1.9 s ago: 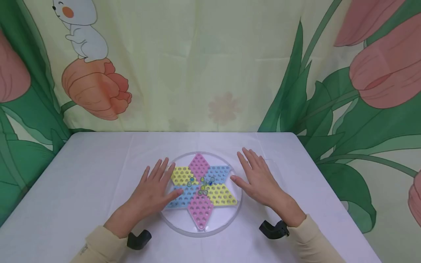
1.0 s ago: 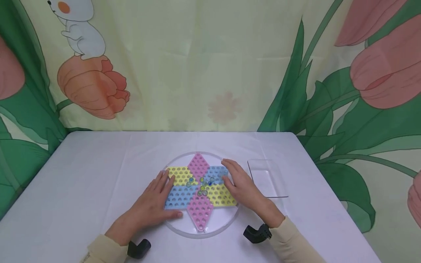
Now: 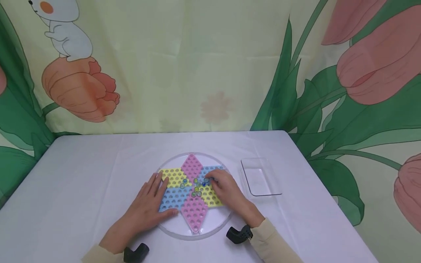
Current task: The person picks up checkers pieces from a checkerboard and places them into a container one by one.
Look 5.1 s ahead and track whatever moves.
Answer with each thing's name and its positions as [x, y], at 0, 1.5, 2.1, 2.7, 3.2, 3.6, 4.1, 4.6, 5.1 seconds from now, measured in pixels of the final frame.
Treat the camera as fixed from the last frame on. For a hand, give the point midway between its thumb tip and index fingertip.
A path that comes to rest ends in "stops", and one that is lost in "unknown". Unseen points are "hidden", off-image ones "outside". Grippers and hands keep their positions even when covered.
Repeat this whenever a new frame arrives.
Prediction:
light blue glass marble: [207, 180] [213, 171] [222, 164] [236, 157] [250, 153] [253, 156] [254, 159] [251, 165] [249, 170]
right hand: [210, 180] [214, 172] [223, 165] [238, 158] [252, 154] [256, 157] [256, 160] [252, 168] [250, 174]

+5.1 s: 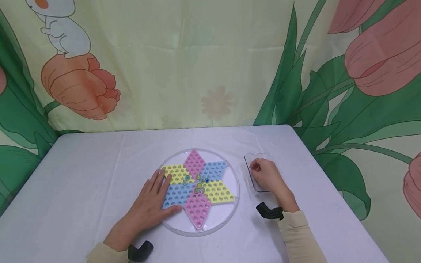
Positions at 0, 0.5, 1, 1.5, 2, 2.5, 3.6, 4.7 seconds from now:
light blue glass marble: [251, 169] [257, 181] stops
dark blue glass marble: [207, 180] [207, 180] [207, 180] [207, 180] [207, 180] [206, 178] [206, 179] [214, 168]
right hand: [253, 170] [252, 163] [239, 160] [226, 165] [212, 173] [207, 179] [207, 181] [215, 170]

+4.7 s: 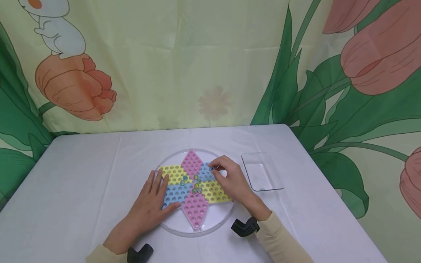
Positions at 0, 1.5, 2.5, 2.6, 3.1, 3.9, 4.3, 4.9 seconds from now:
dark blue glass marble: [212, 168] [242, 154] [245, 157] [245, 158] [247, 164] [247, 170] [249, 173] [252, 184]
right hand: [212, 170] [243, 154] [247, 159] [248, 158] [248, 165] [249, 170] [252, 160] [247, 154]

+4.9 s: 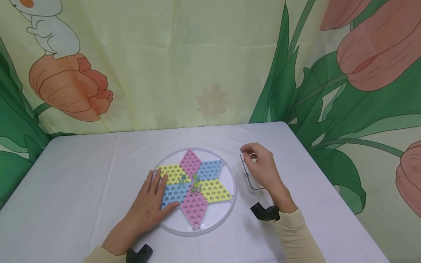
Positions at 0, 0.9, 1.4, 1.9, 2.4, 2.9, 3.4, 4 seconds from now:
right hand: [245, 152] [223, 163] [209, 173] [201, 182] [198, 187] [196, 189] [198, 190] [200, 187]

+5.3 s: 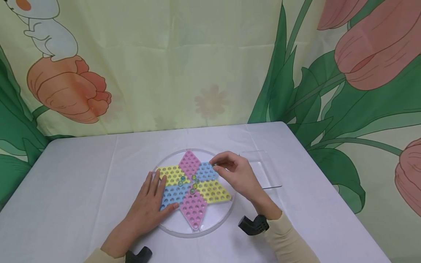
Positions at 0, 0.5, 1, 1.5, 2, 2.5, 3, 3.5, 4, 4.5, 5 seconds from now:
greenish glass marble: [214, 165] [226, 157] [238, 151] [244, 154] [245, 163] [246, 169] [246, 170] hidden hidden hidden [251, 185]
right hand: [214, 166] [227, 157] [240, 151] [246, 153] [246, 163] [246, 168] [247, 169] [245, 155] [238, 153] [219, 164] [205, 175]

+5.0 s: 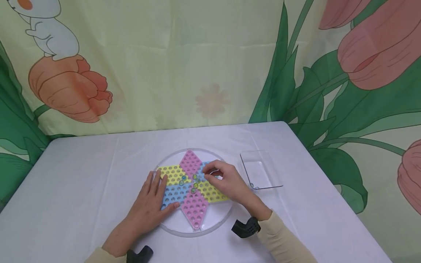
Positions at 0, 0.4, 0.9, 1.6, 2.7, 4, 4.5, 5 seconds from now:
greenish glass marble: [194, 191] [194, 191] [193, 189] [193, 189] [202, 177] [239, 160] [248, 157] [249, 161]
right hand: [205, 175] [197, 184] [193, 191] [194, 192] [203, 179] [240, 160] [251, 156] [251, 161]

